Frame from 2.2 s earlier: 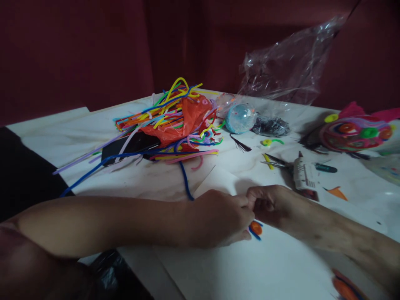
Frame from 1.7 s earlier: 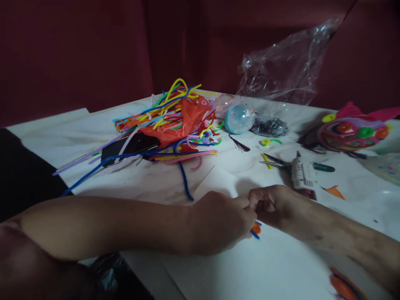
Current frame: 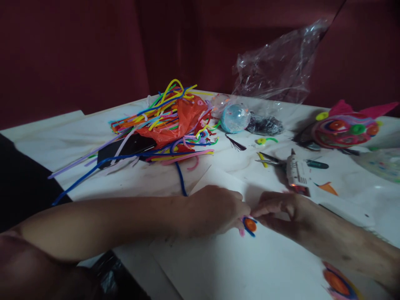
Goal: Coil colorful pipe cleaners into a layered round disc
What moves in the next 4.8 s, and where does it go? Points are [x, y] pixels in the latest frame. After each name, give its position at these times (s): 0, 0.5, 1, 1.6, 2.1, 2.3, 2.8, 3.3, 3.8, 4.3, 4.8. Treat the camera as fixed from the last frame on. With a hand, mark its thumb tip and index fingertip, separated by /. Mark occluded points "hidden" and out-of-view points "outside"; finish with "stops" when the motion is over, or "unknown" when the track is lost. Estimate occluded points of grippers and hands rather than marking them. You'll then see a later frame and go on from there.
short light pink pipe cleaner: [242, 231] [244, 234] hidden hidden hidden hidden hidden [247, 231] [246, 224] [246, 217] [245, 217]
left hand: [245, 232]/[243, 225] [246, 238]/[238, 222] [247, 236]/[237, 226] [250, 237]/[238, 224] [250, 237]/[238, 224] [250, 237]/[239, 224] [252, 231]/[245, 221] [231, 232]/[232, 229] [231, 237]/[230, 236] [232, 239]/[229, 240] [228, 242]/[229, 242]
right hand: [256, 218]/[245, 224] [255, 221]/[247, 227] [257, 222]/[252, 231] [257, 222]/[257, 236] [257, 223]/[252, 236] [258, 226]/[255, 239] [255, 231]/[252, 222] [260, 221]/[255, 224] [259, 224]/[257, 227] [262, 225]/[254, 226] [262, 227]/[254, 224]

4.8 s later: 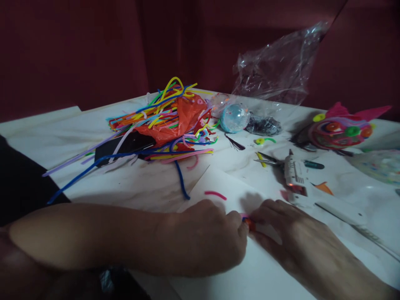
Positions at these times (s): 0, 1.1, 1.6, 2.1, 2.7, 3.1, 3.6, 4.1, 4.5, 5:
short light pink pipe cleaner: [244, 216] hidden hidden [249, 217] [250, 233] hidden hidden hidden [243, 226] [244, 229]
left hand: [228, 241]/[228, 241] [244, 258]/[234, 242] [246, 266]/[234, 242] [243, 274]/[232, 240] [244, 277]/[230, 243] [244, 278]/[229, 243] [244, 277]/[229, 243] [240, 286]/[234, 240] [235, 284]/[231, 239] [237, 291]/[228, 242]

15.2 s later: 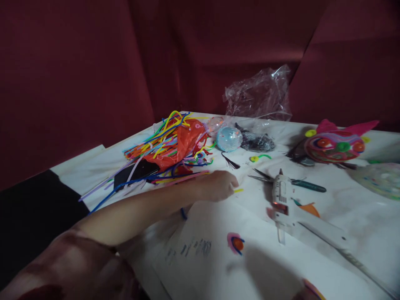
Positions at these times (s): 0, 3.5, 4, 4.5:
short yellow pipe cleaner: [238, 191] [231, 233] stops
left hand: [240, 195]/[237, 189] [228, 248]/[222, 243] [226, 238]/[227, 239] [227, 236]/[225, 240]

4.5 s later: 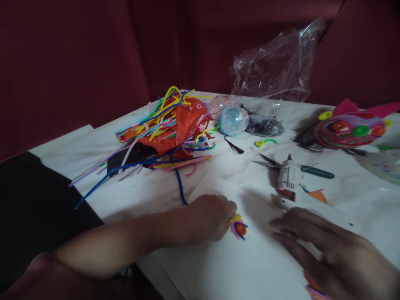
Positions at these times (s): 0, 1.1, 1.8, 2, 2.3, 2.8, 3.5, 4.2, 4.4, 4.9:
left hand: [228, 222]/[227, 225] [225, 218]/[231, 219] [226, 220]/[231, 224] [229, 218]/[230, 225] [225, 222]/[232, 226] [225, 230]/[239, 221] [233, 236]/[237, 228] [233, 236]/[231, 231] [231, 235]/[233, 229] [231, 232]/[235, 230]

